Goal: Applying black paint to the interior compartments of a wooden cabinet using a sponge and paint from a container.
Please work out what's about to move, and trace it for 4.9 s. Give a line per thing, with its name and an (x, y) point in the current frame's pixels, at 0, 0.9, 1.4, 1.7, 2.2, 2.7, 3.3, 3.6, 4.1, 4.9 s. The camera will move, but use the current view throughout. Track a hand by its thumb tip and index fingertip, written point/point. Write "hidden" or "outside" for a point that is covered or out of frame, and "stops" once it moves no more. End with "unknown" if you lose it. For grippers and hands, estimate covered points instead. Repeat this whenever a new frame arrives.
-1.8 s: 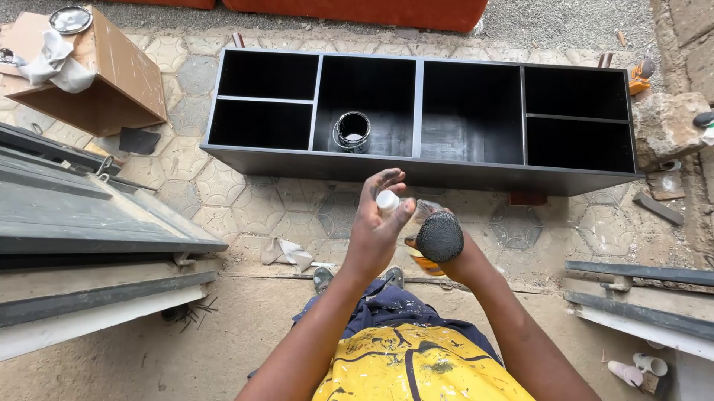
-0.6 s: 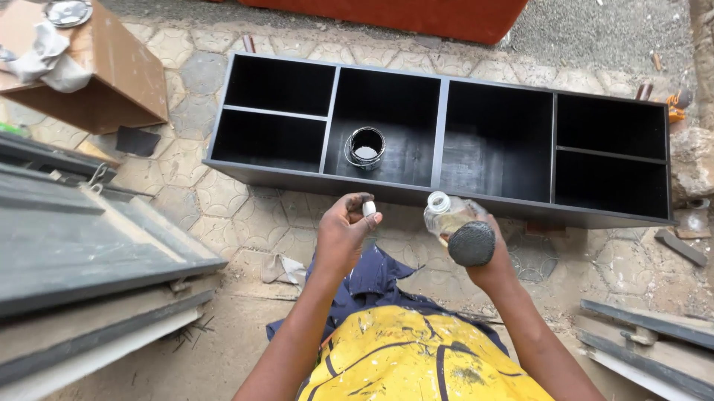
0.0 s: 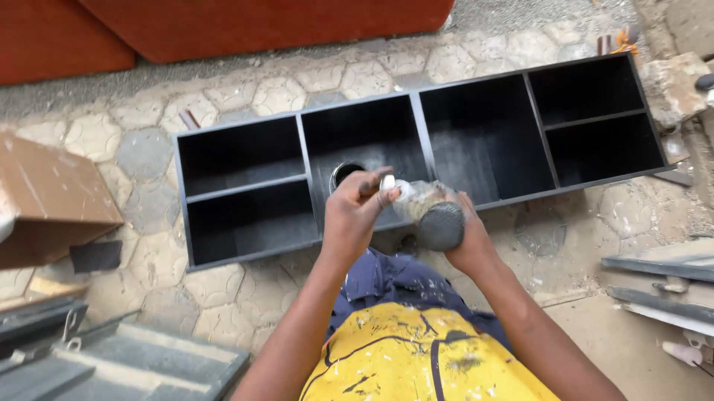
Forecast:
clear plastic bottle with orange label: (424, 202) (425, 206) (443, 219) (474, 232) (579, 275) (587, 330) (584, 333) (584, 333) (584, 333) hidden
white bottle cap: (388, 184) (388, 198) (406, 212) (464, 239) (545, 277) (583, 314) (615, 344) (615, 344) hidden hidden
paint-blackened sponge: (441, 227) (429, 233) (453, 243) (494, 254) (592, 297) (590, 345) (597, 337) (549, 251) (404, 208) (372, 176)
left hand: (400, 190)/(386, 173) (389, 195)/(396, 184) (433, 210)/(422, 179) (485, 225)/(492, 216) (602, 277)/(607, 262) (582, 329)/(573, 322) (569, 304)/(556, 299) (543, 231)/(539, 229) (394, 195)/(392, 205) (374, 192)/(377, 193)
right hand: (423, 223)/(438, 185) (428, 231)/(441, 199) (450, 242)/(460, 209) (483, 250)/(494, 218) (585, 281)/(599, 267) (589, 337)/(598, 342) (586, 328)/(599, 333) (546, 254)/(532, 243) (410, 220)/(411, 212) (371, 175)/(371, 173)

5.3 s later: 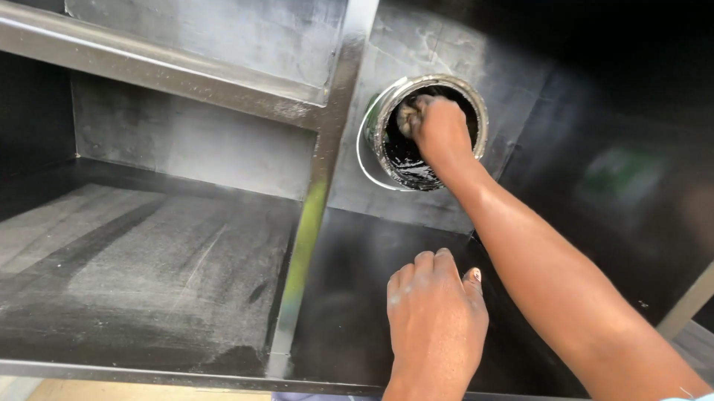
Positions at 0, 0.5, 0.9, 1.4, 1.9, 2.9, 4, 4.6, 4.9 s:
paint-blackened sponge: (409, 118) (406, 120) (416, 148) (419, 160) (405, 155) (470, 240) (592, 393) outside (454, 229)
left hand: (469, 274)/(452, 280) (382, 234)/(370, 221) (365, 224)/(358, 215) (364, 211)/(354, 201) (363, 202)/(355, 192) (435, 228)/(416, 215) (446, 228)/(421, 223) (429, 221)/(403, 218) (425, 220)/(394, 215)
right hand: (419, 120)/(418, 115) (418, 119)/(423, 128) (420, 139)/(416, 137) (409, 142)/(411, 142) (403, 136)/(403, 144) (471, 232)/(469, 230) (602, 395)/outside (563, 395)/outside (452, 234)/(456, 234)

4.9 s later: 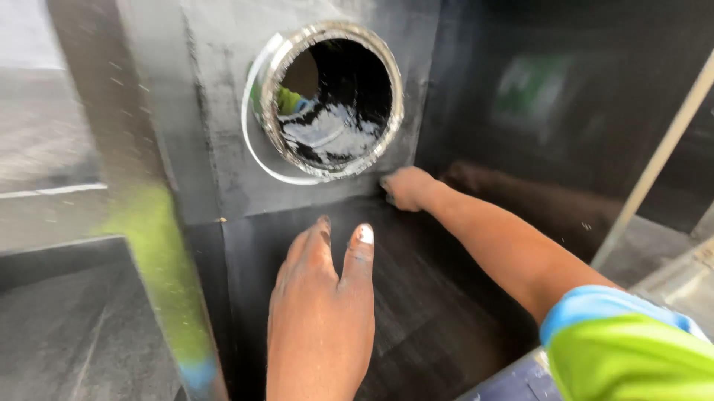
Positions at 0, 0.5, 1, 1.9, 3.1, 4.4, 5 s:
paint-blackened sponge: (389, 189) (390, 214) (504, 295) (305, 85) (326, 139) (424, 275) (500, 344)
left hand: (360, 228)/(320, 221) (346, 224)/(306, 219) (313, 226)/(287, 221) (297, 238)/(283, 225) (279, 237)/(276, 226) (293, 227)/(282, 215) (292, 222)/(277, 210)
right hand: (389, 197)/(393, 194) (387, 213)/(390, 205) (498, 288)/(497, 268) (311, 85)/(320, 94) (317, 126)/(321, 128) (419, 273)/(422, 277) (511, 350)/(549, 352)

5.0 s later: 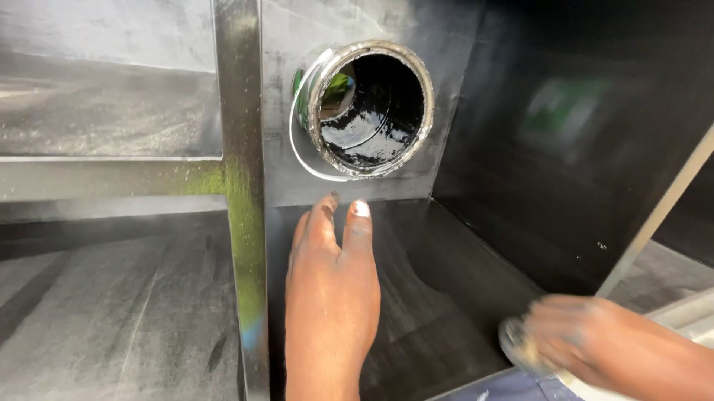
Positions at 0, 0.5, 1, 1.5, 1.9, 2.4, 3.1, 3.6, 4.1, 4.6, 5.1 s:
paint-blackened sponge: (522, 345) (525, 349) (410, 233) (374, 189) (602, 395) outside outside (435, 374) (438, 391) (565, 359) outside
left hand: (348, 205)/(329, 197) (353, 203)/(325, 198) (365, 208)/(329, 200) (374, 208)/(334, 196) (429, 295)/(379, 251) outside outside outside unknown
right hand: (533, 352)/(571, 358) (516, 359)/(526, 356) (405, 234)/(413, 228) (374, 192)/(377, 191) (598, 395)/(580, 386) outside outside (417, 348)/(457, 366) outside (567, 367)/(582, 371) outside/(591, 372)

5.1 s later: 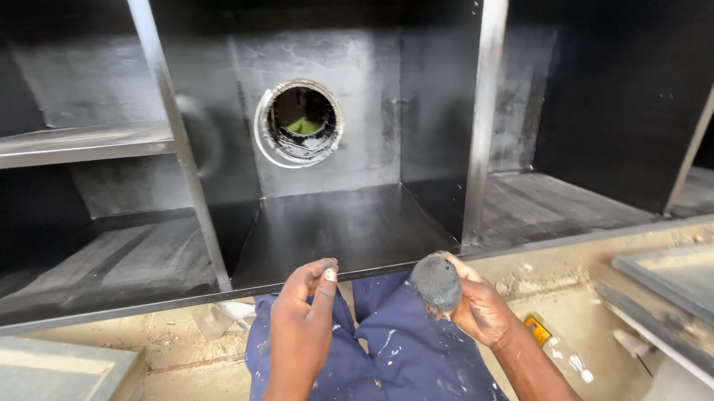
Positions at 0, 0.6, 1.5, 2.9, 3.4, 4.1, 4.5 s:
paint-blackened sponge: (435, 282) (304, 135) (298, 113) (321, 203) (329, 181) (334, 204) (333, 204)
left hand: (328, 275)/(337, 266) (275, 213)/(287, 205) (279, 188)/(275, 188) (237, 151)/(254, 150) (264, 164)/(272, 166) (255, 163)/(261, 170) (258, 164)/(264, 171)
right hand: (439, 287)/(429, 264) (302, 133)/(310, 126) (302, 110)/(300, 112) (321, 199)/(313, 198) (336, 188)/(335, 189) (339, 209)/(338, 214) (335, 205)/(340, 205)

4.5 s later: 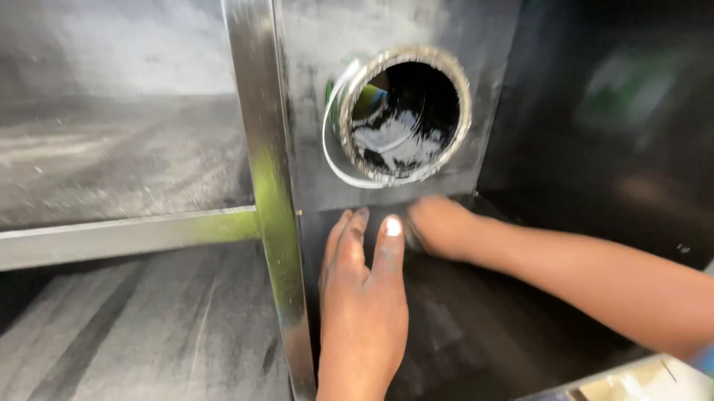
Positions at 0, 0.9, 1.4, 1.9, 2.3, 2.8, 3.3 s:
paint-blackened sponge: (413, 232) outside (434, 331) (426, 247) (391, 103) (382, 93) (394, 126)
left hand: (384, 218)/(359, 210) (376, 212)/(396, 215) (428, 352)/(410, 262) outside/(402, 392) (386, 255)/(367, 232) (372, 241)/(344, 225) (377, 281)/(355, 252)
right hand: (415, 233)/(424, 234) outside (426, 341)/(439, 340) (425, 240)/(423, 228) (398, 102)/(398, 89) (395, 89)/(392, 87) (397, 119)/(391, 115)

